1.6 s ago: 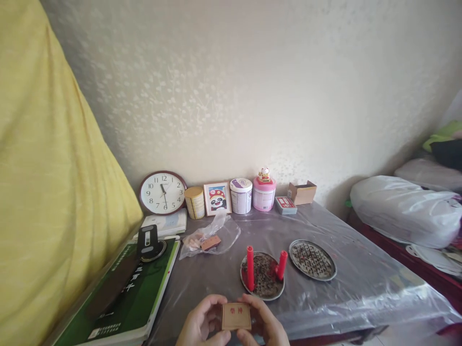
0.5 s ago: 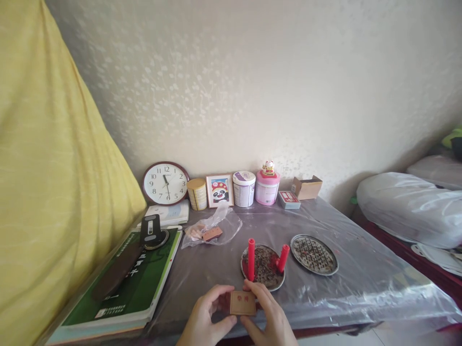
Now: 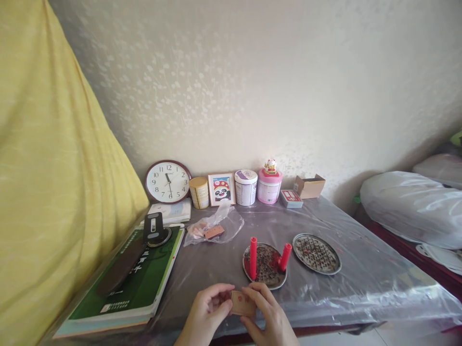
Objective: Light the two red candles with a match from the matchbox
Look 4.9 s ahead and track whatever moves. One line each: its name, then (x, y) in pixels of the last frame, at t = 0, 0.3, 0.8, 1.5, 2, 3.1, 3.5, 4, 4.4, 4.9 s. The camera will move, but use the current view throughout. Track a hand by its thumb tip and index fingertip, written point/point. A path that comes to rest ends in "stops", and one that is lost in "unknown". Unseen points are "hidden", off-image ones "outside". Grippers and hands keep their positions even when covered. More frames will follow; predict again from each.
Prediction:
brown cardboard matchbox: (243, 304) (243, 304) (244, 303) (244, 302) (237, 317) (259, 331) (251, 330) (239, 304) (242, 304) (245, 302)
left hand: (234, 300)/(236, 290) (234, 300)/(235, 291) (229, 295)/(232, 288) (237, 317)/(236, 292) (243, 333)/(249, 311) outside/(257, 312) (250, 325)/(253, 299) (239, 301)/(234, 288) (249, 330)/(241, 285) (239, 324)/(236, 285)
right hand: (251, 317)/(240, 291) (250, 316)/(240, 290) (252, 315)/(244, 290) (253, 316)/(245, 292) (250, 319)/(238, 320) (264, 287)/(261, 298) (259, 288)/(256, 298) (251, 293)/(250, 297) (247, 298)/(247, 291) (249, 295)/(250, 290)

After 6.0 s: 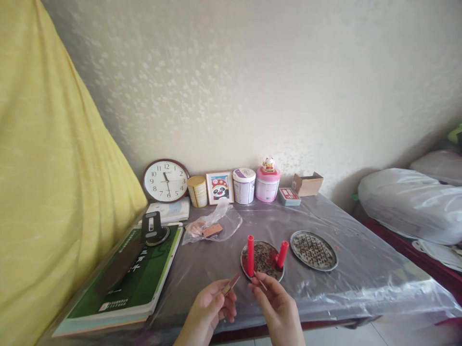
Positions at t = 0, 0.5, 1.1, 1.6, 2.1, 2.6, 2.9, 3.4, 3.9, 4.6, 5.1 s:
brown cardboard matchbox: (231, 285) (231, 287) (234, 291) (234, 290) (233, 290) (235, 290) (233, 290) (234, 291) (235, 292) (238, 301) (167, 258)
wooden matchstick: (260, 282) (258, 280) (264, 281) (256, 286) (251, 293) (250, 294) (255, 287) (248, 294) (252, 291) (250, 287) (261, 274)
left hand: (222, 292)/(236, 285) (226, 296)/(236, 287) (231, 301)/(236, 287) (233, 301)/(237, 287) (234, 301)/(237, 285) (233, 301)/(237, 287) (231, 299)/(235, 286) (232, 301)/(237, 286) (233, 302)/(237, 288) (236, 323)/(243, 303) (163, 263)/(170, 253)
right hand: (255, 288)/(255, 276) (261, 287)/(257, 279) (267, 282)/(264, 273) (260, 288)/(258, 281) (256, 294)/(253, 288) (253, 295)/(251, 290) (260, 289)/(259, 286) (257, 296)/(254, 293) (256, 295)/(255, 290) (257, 299)/(251, 297) (271, 274)/(263, 275)

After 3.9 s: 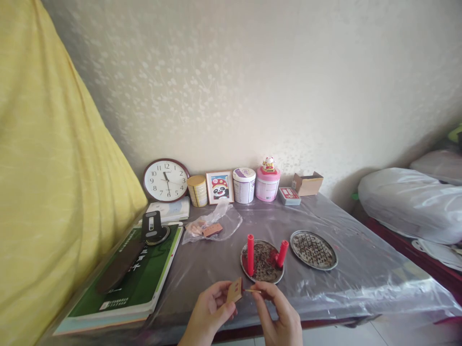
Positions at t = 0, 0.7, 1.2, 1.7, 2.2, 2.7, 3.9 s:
brown cardboard matchbox: (235, 291) (238, 301) (168, 258) (168, 257) (171, 256) stops
wooden matchstick: (252, 290) (250, 286) (261, 274) (264, 273) (263, 273) (263, 272) (260, 235)
left hand: (233, 301)/(237, 287) (236, 322)/(243, 302) (163, 262)/(170, 252) (166, 263)/(171, 254) (168, 262)/(174, 255) (168, 262)/(173, 255) (170, 261)/(174, 262)
right hand: (256, 295)/(255, 289) (257, 298)/(251, 296) (271, 273)/(263, 274) (271, 271)/(264, 275) (273, 271)/(270, 284) (272, 269)/(267, 272) (268, 241)/(268, 241)

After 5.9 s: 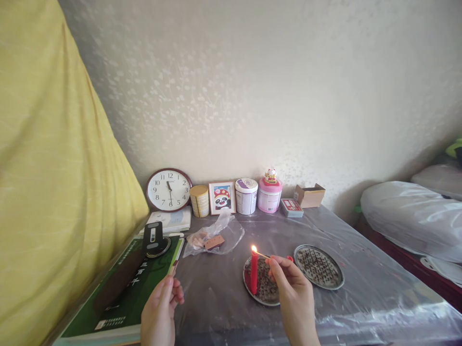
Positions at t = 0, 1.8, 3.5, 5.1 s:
brown cardboard matchbox: (173, 270) (177, 271) (175, 272) (235, 312)
wooden matchstick: (262, 255) (296, 261) (329, 262) hidden
left hand: (171, 278)/(176, 276) (177, 278)/(181, 273) (175, 278)/(178, 272) (238, 331)/(226, 302)
right hand: (271, 260)/(270, 260) (304, 263)/(301, 269) (333, 265)/(332, 268) (255, 317)/(239, 317)

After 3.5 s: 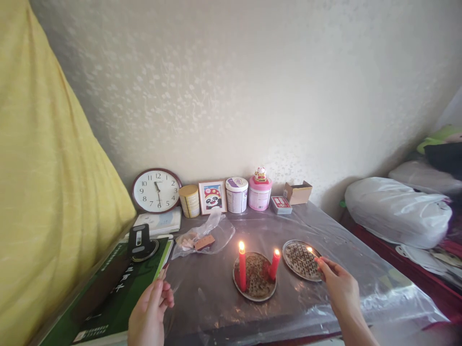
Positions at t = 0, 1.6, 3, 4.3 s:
brown cardboard matchbox: (162, 275) (223, 310) (229, 316) (231, 314)
left hand: (161, 280)/(166, 274) (226, 328)/(214, 301) (227, 334)/(229, 307) (220, 309)/(223, 302)
right hand: (317, 258)/(317, 260) (241, 313)/(227, 314) (240, 314)/(240, 299) (241, 327)/(238, 298)

